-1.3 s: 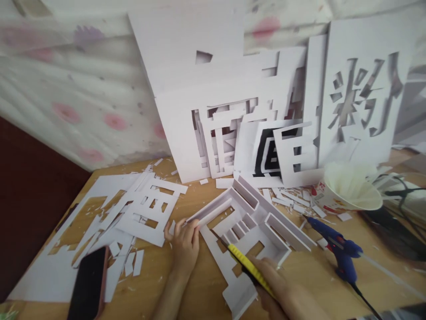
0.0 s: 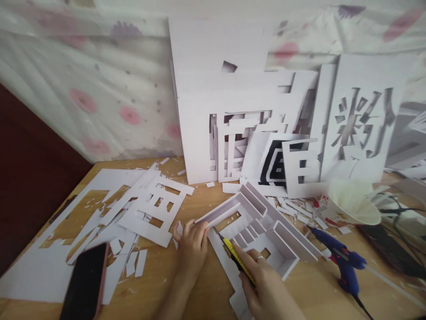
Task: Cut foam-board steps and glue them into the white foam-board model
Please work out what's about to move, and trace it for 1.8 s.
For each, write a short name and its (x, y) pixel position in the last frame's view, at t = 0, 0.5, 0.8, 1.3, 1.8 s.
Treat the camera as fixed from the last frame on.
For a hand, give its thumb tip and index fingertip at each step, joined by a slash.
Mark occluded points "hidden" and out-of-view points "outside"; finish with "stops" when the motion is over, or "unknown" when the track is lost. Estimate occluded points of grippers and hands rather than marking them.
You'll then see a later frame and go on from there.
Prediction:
right hand: (246, 272)/(228, 242) (244, 281)/(224, 245) stops

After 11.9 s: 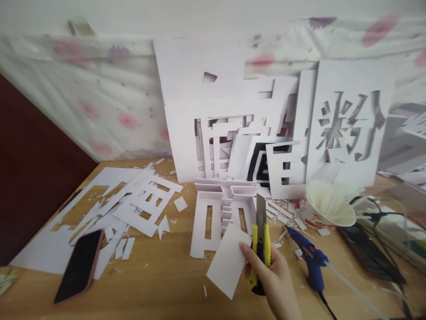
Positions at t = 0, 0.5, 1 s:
yellow utility knife: (260, 246) (250, 246) (283, 244)
small rectangular foam-board piece: (229, 260) (221, 265) (212, 254)
right hand: (240, 241)/(250, 258) (230, 250)/(233, 256) (273, 250)/(280, 235)

